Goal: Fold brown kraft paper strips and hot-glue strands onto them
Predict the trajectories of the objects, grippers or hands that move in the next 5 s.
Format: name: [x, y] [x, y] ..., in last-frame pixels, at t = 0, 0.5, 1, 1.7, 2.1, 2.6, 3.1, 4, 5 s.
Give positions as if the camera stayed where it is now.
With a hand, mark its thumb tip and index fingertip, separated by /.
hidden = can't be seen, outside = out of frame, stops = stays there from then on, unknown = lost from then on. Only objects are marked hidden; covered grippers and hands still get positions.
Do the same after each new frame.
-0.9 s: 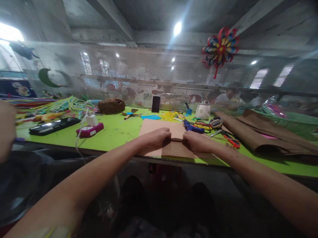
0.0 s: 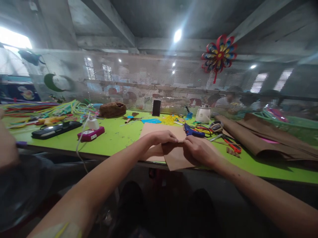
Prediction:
small pleated brown kraft paper sheet: [178, 155] [179, 153] [178, 152] [180, 154] [179, 154] [179, 150] [179, 147] [170, 142] [177, 153]
left hand: [180, 143]/[176, 147] [179, 142]/[179, 145] [176, 141]/[174, 145] [179, 144]/[178, 146] [177, 144]/[177, 145] [174, 142]/[169, 144] [169, 139]/[169, 141] [172, 133]/[173, 136] [174, 142]/[173, 143]
right hand: [187, 144]/[187, 148] [183, 141]/[179, 140] [181, 142]/[184, 146] [179, 145]/[180, 148] [180, 144]/[182, 147] [185, 142]/[189, 145] [189, 135]/[188, 139] [181, 139]/[180, 140] [179, 144]/[178, 145]

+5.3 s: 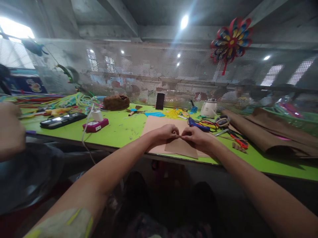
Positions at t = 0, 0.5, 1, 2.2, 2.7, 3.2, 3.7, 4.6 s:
left hand: [178, 137]/[178, 137] [175, 137]/[176, 138] [171, 137]/[175, 139] [186, 133]/[181, 139] [183, 136]/[177, 140] [185, 136]/[183, 140] [183, 139]/[180, 141] [184, 139]/[176, 142]

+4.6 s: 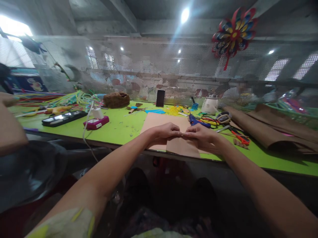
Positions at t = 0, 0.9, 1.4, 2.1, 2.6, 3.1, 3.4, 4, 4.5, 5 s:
small pleated brown kraft paper sheet: [182, 145] [183, 137] [183, 123] [181, 139] [182, 141] [183, 141] [183, 140] [183, 139] [181, 138] [178, 139]
left hand: [184, 135]/[177, 138] [179, 127]/[171, 131] [177, 122]/[180, 124] [174, 117]/[176, 122] [180, 134]/[178, 135] [177, 134]/[180, 136] [172, 134]/[180, 135] [173, 134]/[174, 136] [174, 127]/[178, 128] [185, 128]/[181, 133]
right hand: [185, 137]/[188, 141] [192, 126]/[189, 127] [186, 126]/[180, 119] [185, 132]/[185, 135] [180, 134]/[182, 137] unknown

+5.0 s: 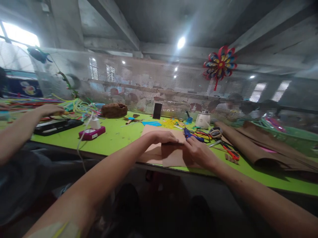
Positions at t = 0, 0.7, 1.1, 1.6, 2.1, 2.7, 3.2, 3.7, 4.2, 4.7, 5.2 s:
small pleated brown kraft paper sheet: [174, 153] [174, 156] [178, 154] [179, 155] [179, 150] [180, 151] [181, 153] [180, 153] stops
left hand: [181, 143]/[177, 147] [179, 148]/[177, 151] [180, 146]/[177, 150] [181, 146]/[179, 150] [179, 142]/[175, 146] [178, 144]/[175, 147] [180, 147]/[177, 151] [177, 147]/[176, 149] [175, 147]/[170, 150] [171, 148]/[168, 149] [174, 145]/[170, 150]
right hand: [190, 148]/[186, 148] [187, 151]/[184, 151] [187, 140]/[187, 145] [183, 145]/[184, 149] [180, 143]/[180, 144] [182, 143]/[184, 145] [183, 143]/[185, 146] [183, 144]/[184, 147] [181, 146]/[181, 149] [181, 146]/[184, 150] [184, 145]/[186, 149]

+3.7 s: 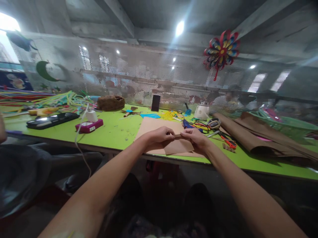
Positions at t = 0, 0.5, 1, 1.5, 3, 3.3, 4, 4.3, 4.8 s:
small pleated brown kraft paper sheet: [178, 143] [176, 143] [176, 143] [177, 142] [175, 128] [172, 136] [175, 145] stops
left hand: [176, 138]/[175, 140] [173, 138]/[169, 141] [170, 139]/[167, 140] [173, 136]/[169, 141] [171, 132]/[175, 137] unknown
right hand: [181, 135]/[182, 138] [179, 137]/[180, 140] [180, 137]/[182, 141] [183, 136]/[185, 140] [176, 135]/[174, 132] [179, 132]/[176, 134] [174, 139]/[173, 142] [175, 139]/[175, 143] [183, 139]/[182, 143]

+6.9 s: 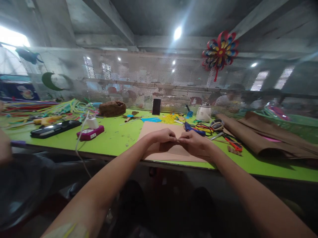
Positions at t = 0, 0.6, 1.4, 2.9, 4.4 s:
small pleated brown kraft paper sheet: [176, 143] [176, 144] [176, 144] [185, 136] [177, 145]
left hand: [178, 141]/[175, 144] [177, 143]/[174, 145] [175, 144]/[171, 145] [174, 145]/[179, 144] [168, 143]/[170, 143]
right hand: [178, 141]/[179, 145] [178, 147]/[178, 148] [179, 146]/[182, 148] [185, 144]/[180, 141] [185, 146]/[187, 147]

